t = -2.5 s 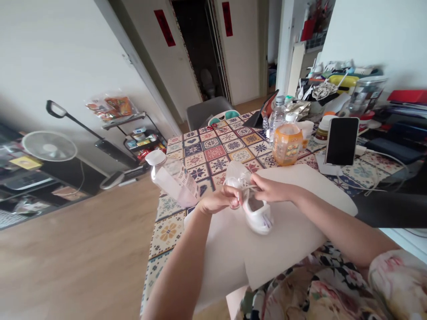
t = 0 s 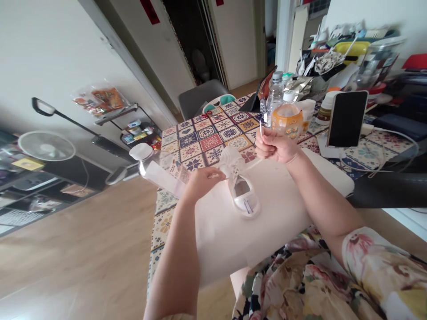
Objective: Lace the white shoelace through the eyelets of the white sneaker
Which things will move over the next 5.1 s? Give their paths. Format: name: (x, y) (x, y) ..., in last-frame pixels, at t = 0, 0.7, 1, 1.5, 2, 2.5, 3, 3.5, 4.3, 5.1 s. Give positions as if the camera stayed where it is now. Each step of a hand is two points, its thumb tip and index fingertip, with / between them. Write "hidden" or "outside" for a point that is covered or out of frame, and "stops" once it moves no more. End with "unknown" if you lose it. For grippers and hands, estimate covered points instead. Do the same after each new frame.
left hand: (224, 175)/(223, 174) (227, 190)/(225, 190) (225, 185)/(224, 188) (231, 174)/(229, 173) (236, 171)/(230, 168) (235, 173)/(232, 170) (233, 171)/(231, 169) (231, 172)/(228, 175) (240, 184)/(233, 182) (239, 183)/(232, 183)
right hand: (263, 138)/(265, 144) (249, 174)/(254, 174) (258, 179)/(257, 179) (235, 168)/(231, 167) (232, 173)/(235, 170) (235, 175)/(233, 170) (233, 177)/(232, 169) (245, 187)/(247, 185) (241, 183)/(246, 181) (244, 182)/(242, 181)

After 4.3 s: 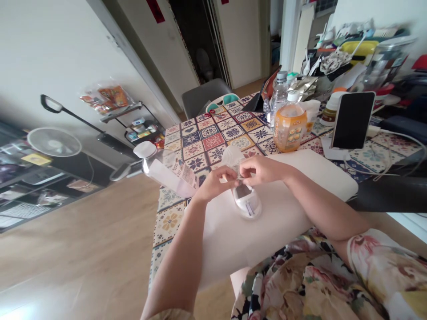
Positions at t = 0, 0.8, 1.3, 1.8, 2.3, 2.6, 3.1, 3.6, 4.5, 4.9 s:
left hand: (241, 184)/(235, 181) (240, 183)/(234, 183) (240, 183)/(235, 182) (232, 175)/(228, 183) (214, 170)/(213, 180) (196, 170)/(215, 179) (182, 174)/(194, 181) (220, 181)/(214, 183) (234, 168)/(231, 168) (231, 166)/(227, 168)
right hand: (243, 183)/(248, 181) (246, 182)/(244, 181) (246, 180)/(246, 179) (244, 181)/(244, 181) (246, 186)/(247, 183) (248, 180)/(246, 179) (266, 162)/(261, 167) (255, 142)/(254, 152) (236, 169)/(234, 171) (235, 171)/(231, 174)

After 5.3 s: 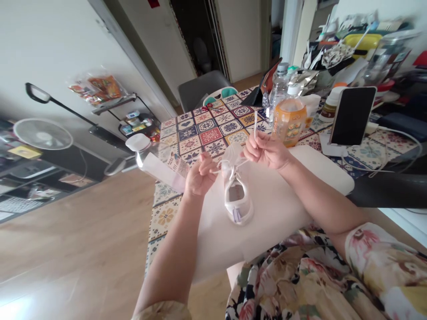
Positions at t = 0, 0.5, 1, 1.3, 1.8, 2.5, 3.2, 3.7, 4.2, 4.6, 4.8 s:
white shoelace: (234, 168) (235, 174) (234, 179) (233, 176) (233, 167) (230, 167) (232, 167) (233, 167) stops
left hand: (207, 152)/(205, 157) (219, 175)/(216, 179) (223, 190)/(221, 194) (227, 196)/(225, 199) (218, 172)/(220, 172) (234, 167)/(229, 158) (237, 165)/(230, 162) (233, 162)/(230, 164) (234, 162)/(230, 165) (231, 162)/(229, 169) (230, 164)/(226, 169)
right hand: (257, 139)/(257, 148) (260, 169)/(266, 170) (253, 185)/(254, 184) (247, 188)/(251, 187) (246, 159)/(247, 163) (230, 166)/(232, 163) (233, 165)/(231, 158) (237, 171)/(232, 168) (235, 174)/(235, 170) (233, 170)/(241, 171) (240, 181)/(250, 179)

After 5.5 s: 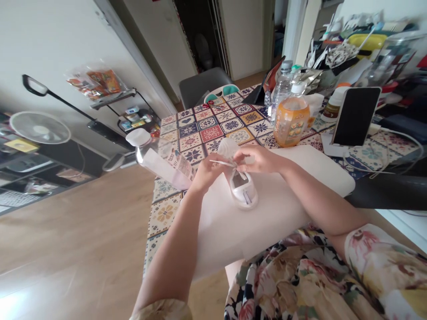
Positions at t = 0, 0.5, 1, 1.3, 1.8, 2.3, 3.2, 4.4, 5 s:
white shoelace: (233, 165) (235, 170) (232, 167) (230, 169) (246, 154) (233, 166) (235, 164) stops
left hand: (229, 164)/(228, 164) (237, 175)/(233, 170) (240, 176)/(231, 172) (239, 176)/(231, 172) (238, 174)/(233, 171) (238, 172)/(228, 173) (197, 169)/(200, 171) (182, 161)/(185, 170) (180, 167)/(184, 168)
right hand: (237, 169)/(235, 165) (234, 167)/(235, 168) (232, 165)/(234, 166) (233, 168)/(230, 171) (256, 136)/(261, 134) (239, 169)/(237, 170) (252, 128)/(252, 141) (247, 167)/(240, 157) (266, 131)/(261, 139)

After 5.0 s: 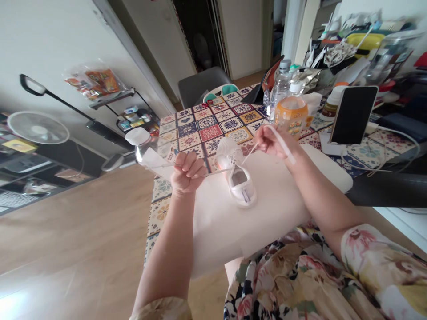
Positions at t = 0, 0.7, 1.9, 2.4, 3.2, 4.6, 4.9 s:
white shoelace: (236, 165) (231, 160) (228, 165) (234, 155) (234, 165) (231, 162) (232, 162)
left hand: (178, 166)/(183, 168) (234, 162)/(231, 152) (234, 159)/(226, 156) (204, 148)/(197, 148) (224, 176)/(223, 178) (232, 167)/(229, 165) (235, 163)/(229, 157)
right hand: (264, 129)/(259, 138) (230, 163)/(229, 163) (231, 164)/(229, 162) (258, 122)/(260, 131) (242, 165)/(251, 167) (235, 159)/(232, 159) (231, 166)/(234, 160)

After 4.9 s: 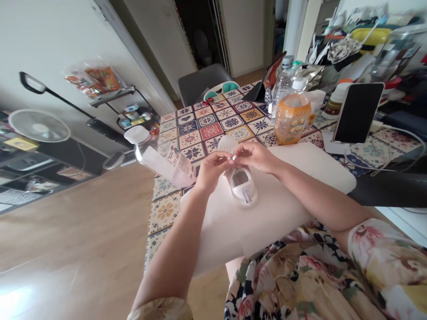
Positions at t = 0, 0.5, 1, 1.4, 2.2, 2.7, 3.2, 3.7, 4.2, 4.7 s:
white shoelace: (233, 161) (231, 162) (232, 163) (232, 164) (233, 166) (241, 167) (237, 169) (236, 165) (235, 158) (234, 161)
left hand: (236, 163)/(230, 156) (235, 162)/(229, 159) (233, 159)/(229, 158) (232, 161)/(228, 162) (226, 158)/(223, 160) (237, 173)/(232, 170) (239, 172)/(231, 172) (239, 171)/(234, 172) (205, 149)/(210, 162) (204, 158)/(204, 159)
right hand: (231, 165)/(235, 159) (232, 163)/(231, 156) (233, 165)/(233, 158) (232, 159)/(232, 162) (239, 177)/(240, 175) (272, 167)/(268, 164) (241, 169)/(238, 169) (236, 167)/(240, 168) (249, 136)/(255, 143) (258, 122)/(254, 124)

